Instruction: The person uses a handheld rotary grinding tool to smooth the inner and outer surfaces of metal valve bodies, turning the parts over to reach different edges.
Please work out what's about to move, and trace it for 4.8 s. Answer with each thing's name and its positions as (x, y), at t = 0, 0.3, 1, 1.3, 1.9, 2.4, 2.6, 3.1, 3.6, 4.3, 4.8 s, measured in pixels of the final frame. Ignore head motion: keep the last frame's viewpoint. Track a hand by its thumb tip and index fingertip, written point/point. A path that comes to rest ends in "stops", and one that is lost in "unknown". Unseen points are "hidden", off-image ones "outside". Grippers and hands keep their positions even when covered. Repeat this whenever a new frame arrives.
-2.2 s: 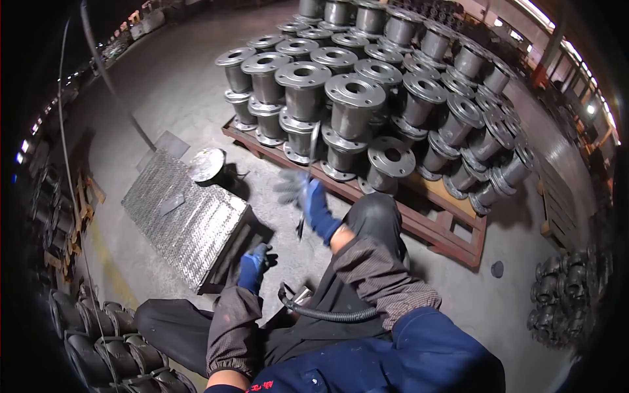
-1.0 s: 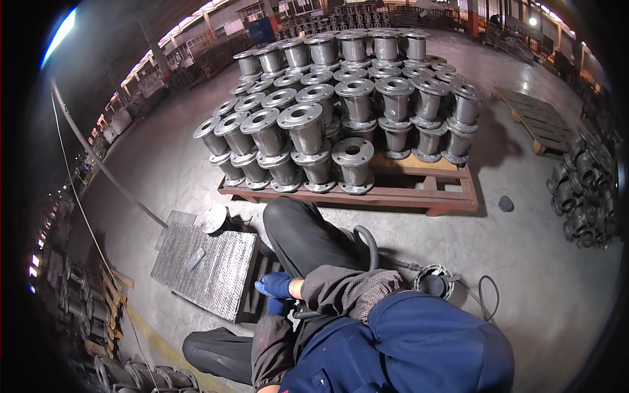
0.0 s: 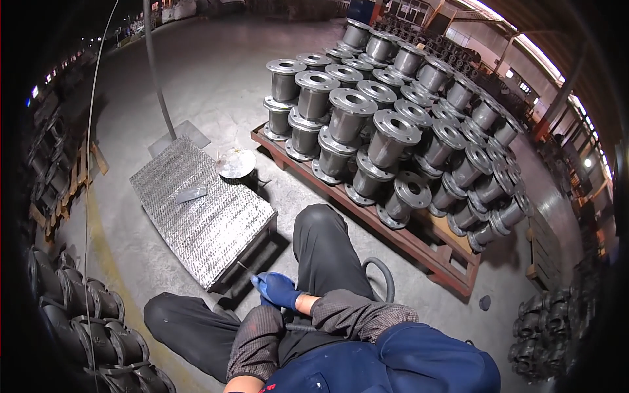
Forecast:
thin flat metal scraper blade: (250, 271) (239, 276) (226, 286) (224, 293) (353, 199) (362, 177) (377, 182) (437, 193) (411, 167) (413, 175) (462, 198)
left hand: (272, 301)/(274, 303) (267, 300)/(269, 303) (256, 309)/(259, 313) (253, 312)/(255, 316) (264, 288)/(265, 293) (266, 287)/(262, 285) (271, 287)/(264, 282) (269, 291)/(261, 279) stops
right hand: (253, 277)/(258, 282) (245, 281)/(252, 287) (237, 289)/(234, 288) (230, 299)/(225, 295) (356, 211)/(321, 191) (367, 179)/(339, 174) (386, 171)/(365, 167) (443, 188)/(425, 181) (407, 174)/(397, 160) (416, 165)/(405, 159) (471, 190)/(463, 176)

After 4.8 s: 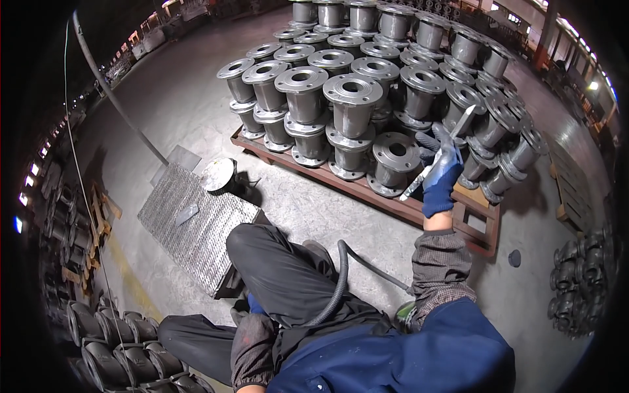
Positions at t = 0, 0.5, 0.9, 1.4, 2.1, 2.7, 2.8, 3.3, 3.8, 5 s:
flanged metal valve body: hidden hidden hidden hidden hidden hidden hidden hidden outside (195, 250)
thin flat metal scraper blade: (441, 150) (375, 212) (357, 211) (391, 259) (321, 169) outside outside outside outside hidden
left hand: (274, 287)/(267, 279) (157, 266)/(161, 253) (289, 381)/(247, 351) (210, 268)/(211, 259) (224, 263)/(226, 260) unknown
right hand: (447, 138)/(437, 123) (373, 197)/(364, 197) (354, 206)/(343, 206) (384, 256)/(381, 256) (310, 190)/(304, 176) outside outside unknown

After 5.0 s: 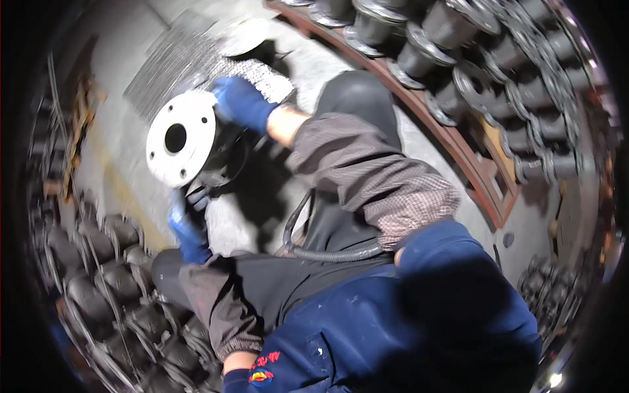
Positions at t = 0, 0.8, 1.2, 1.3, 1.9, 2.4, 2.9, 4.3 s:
flanged metal valve body: (197, 142) (184, 149) stops
rotary grinder with flexible black shaft: (293, 231) (294, 206) (291, 136) (281, 143) (231, 164) (227, 157) stops
thin flat metal scraper blade: hidden (284, 159) (286, 106) (283, 114) (256, 161) (250, 235) (248, 234) hidden
left hand: (175, 191)/(191, 178) (290, 186)/(297, 185) (274, 155)/(275, 149) (239, 150)/(247, 142) (225, 136)/(244, 142) (235, 132)/(227, 151) stops
right hand: (211, 94)/(210, 93) (267, 129)/(287, 139) (282, 132)/(279, 134) (278, 146)/(272, 143) (242, 159)/(232, 195) (234, 159)/(220, 176) (234, 156)/(218, 164) (231, 154)/(223, 168)

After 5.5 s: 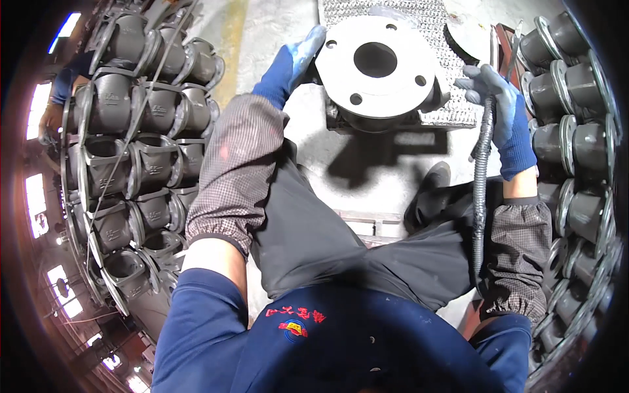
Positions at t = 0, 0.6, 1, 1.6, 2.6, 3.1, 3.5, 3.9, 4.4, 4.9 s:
flanged metal valve body: (379, 73) (417, 96) (370, 87) (366, 79) (319, 84) (315, 97) (331, 79) (322, 78) (304, 79) (309, 76)
rotary grinder with flexible black shaft: (488, 93) (481, 86) (451, 70) (487, 66) (388, 80) (390, 81) (407, 90) (390, 89) (388, 78) (365, 82)
thin flat metal scraper blade: (510, 69) (498, 67) (471, 31) (464, 134) (395, 52) (395, 50) (411, 52) (399, 56) (394, 39) (368, 41)
left hand: (323, 32)/(328, 41) (415, 54)/(400, 53) (326, 42)/(339, 44) (372, 86)/(320, 37) (272, 78)/(288, 69) (246, 76)/(270, 77) (261, 54)/(281, 49) (262, 58)/(265, 49) (242, 66)/(251, 61) (252, 59)/(265, 56)
right hand: (494, 70)/(474, 68) (480, 73)/(464, 71) (448, 72)/(435, 43) (488, 41)/(462, 41) (379, 62)/(377, 70) (379, 58)/(365, 68) (400, 81)/(394, 74) (385, 69)/(377, 81) (379, 62)/(375, 53) (359, 73)/(353, 64)

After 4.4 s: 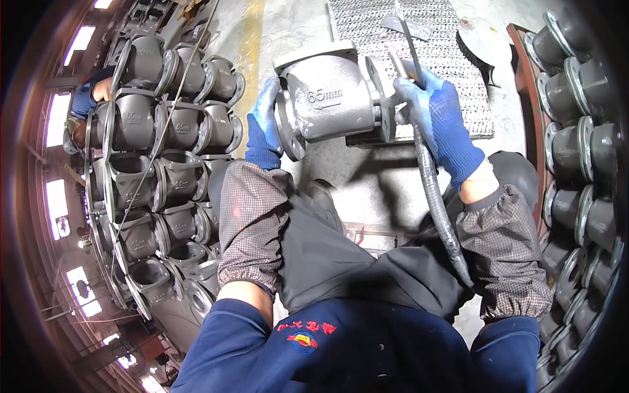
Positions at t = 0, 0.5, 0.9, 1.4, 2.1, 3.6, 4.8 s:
flanged metal valve body: (329, 98) (332, 97) (330, 97) (331, 97) (333, 96) (370, 90) (363, 84)
rotary grinder with flexible black shaft: (409, 96) (388, 101) (387, 100) (387, 100) (388, 95) (348, 165) (385, 138)
thin flat metal scraper blade: (413, 57) (389, 60) (388, 60) (389, 60) (396, 62) (379, 149) (400, 114)
left hand: (270, 84)/(279, 79) (279, 79)/(291, 75) (275, 82)/(286, 76) (277, 82)/(291, 76) (277, 84)/(284, 80) (326, 62)/(322, 47) (321, 72)/(321, 46)
right hand: (400, 81)/(396, 71) (381, 93)/(375, 83) (378, 92)/(375, 77) (380, 91)/(376, 83) (384, 92)/(377, 82) (348, 168)/(340, 150) (397, 140)/(377, 125)

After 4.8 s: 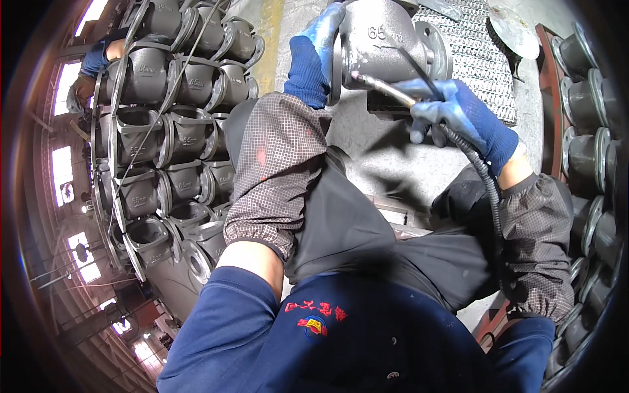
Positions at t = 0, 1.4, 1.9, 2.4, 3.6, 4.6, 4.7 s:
flanged metal valve body: (387, 47) (392, 45) (395, 49) (382, 65) (395, 61) (398, 57) (405, 60)
rotary grinder with flexible black shaft: (408, 101) (389, 113) (458, 105) (461, 98) (391, 136) (372, 126) (380, 111)
thin flat metal scraper blade: (425, 79) (393, 94) (475, 57) (472, 48) (425, 127) (396, 120) (407, 96)
left hand: (344, 31)/(346, 5) (357, 33)/(348, 2) (350, 38)/(354, 14) (319, 23)/(346, 25) (338, 15)/(353, 11) (337, 1)/(355, 9) (350, 5)/(369, 15)
right hand: (421, 104)/(400, 88) (397, 118)/(386, 106) (454, 71)/(452, 69) (453, 63)/(443, 59) (397, 151)/(388, 127) (375, 137)/(368, 116) (386, 118)/(378, 100)

